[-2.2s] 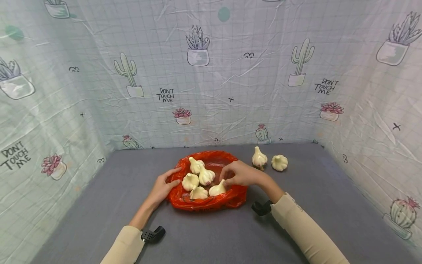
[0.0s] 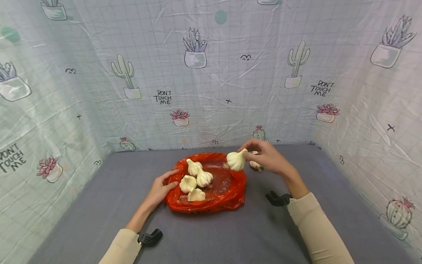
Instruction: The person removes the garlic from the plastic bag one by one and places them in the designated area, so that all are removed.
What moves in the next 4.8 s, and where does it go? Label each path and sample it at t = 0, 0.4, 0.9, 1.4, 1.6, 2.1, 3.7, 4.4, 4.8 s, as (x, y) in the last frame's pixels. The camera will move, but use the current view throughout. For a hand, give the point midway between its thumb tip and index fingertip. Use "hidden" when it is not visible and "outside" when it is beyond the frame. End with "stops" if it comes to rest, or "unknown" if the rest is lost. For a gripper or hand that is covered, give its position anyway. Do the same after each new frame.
white garlic bulb: (236, 161) (245, 155) (254, 151) (262, 149) (266, 147) (277, 146) (294, 150) (294, 158) (294, 159)
right hand: (240, 154) (250, 149) (259, 145) (267, 142) (271, 141) (281, 140) (297, 141) (295, 149) (294, 150)

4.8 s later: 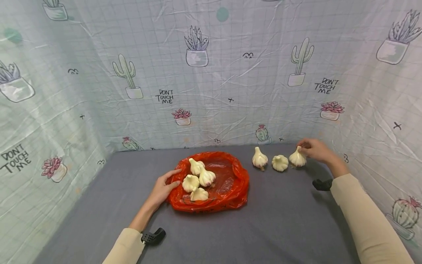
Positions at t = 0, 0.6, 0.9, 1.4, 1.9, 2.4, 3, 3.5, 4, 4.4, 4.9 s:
right hand: (297, 149) (298, 147) (300, 148) (301, 143) (288, 137) (267, 140) (238, 154) (221, 161) (209, 164) (200, 170) (193, 181)

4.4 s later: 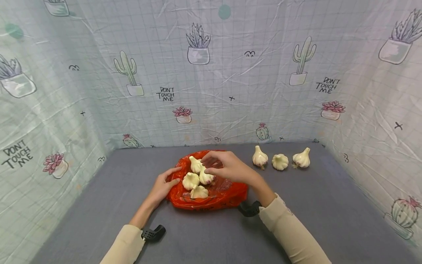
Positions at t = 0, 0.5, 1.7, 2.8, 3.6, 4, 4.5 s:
white garlic bulb: (199, 192) (199, 192) (199, 193) (198, 192) (200, 186) (203, 182) (206, 177)
right hand: (201, 168) (194, 179) (193, 190) (193, 193) (196, 181) (199, 177) (202, 172)

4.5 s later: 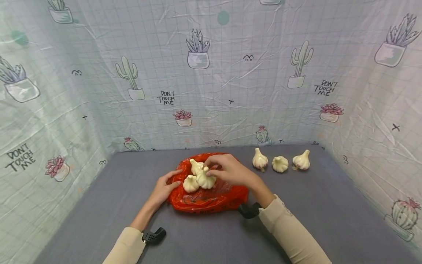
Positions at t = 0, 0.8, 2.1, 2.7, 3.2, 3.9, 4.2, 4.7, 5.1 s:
white garlic bulb: (206, 179) (215, 172) (227, 164) (234, 161) (239, 160) (246, 159) (251, 158) (259, 159) (265, 164)
right hand: (203, 174) (214, 167) (228, 159) (235, 155) (240, 154) (248, 152) (252, 151) (261, 151) (267, 157)

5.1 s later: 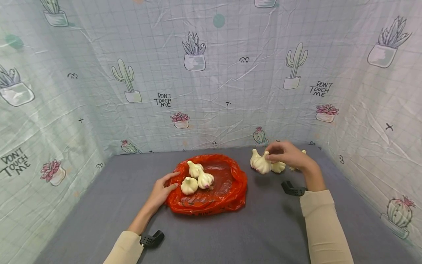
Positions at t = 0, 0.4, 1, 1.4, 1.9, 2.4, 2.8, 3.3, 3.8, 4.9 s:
white garlic bulb: (262, 164) (263, 170) (262, 176) stops
right hand: (264, 158) (265, 164) (264, 171) (264, 174) (264, 174) (264, 174) (264, 174) (264, 172) (263, 168) (253, 157)

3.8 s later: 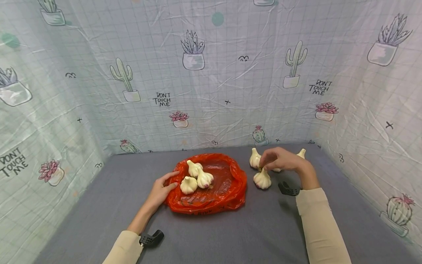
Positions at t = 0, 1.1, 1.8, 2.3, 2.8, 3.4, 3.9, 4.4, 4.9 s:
right hand: (262, 168) (252, 156) (248, 153) (241, 152) (232, 155) (220, 157) (214, 156) (206, 158) (198, 165)

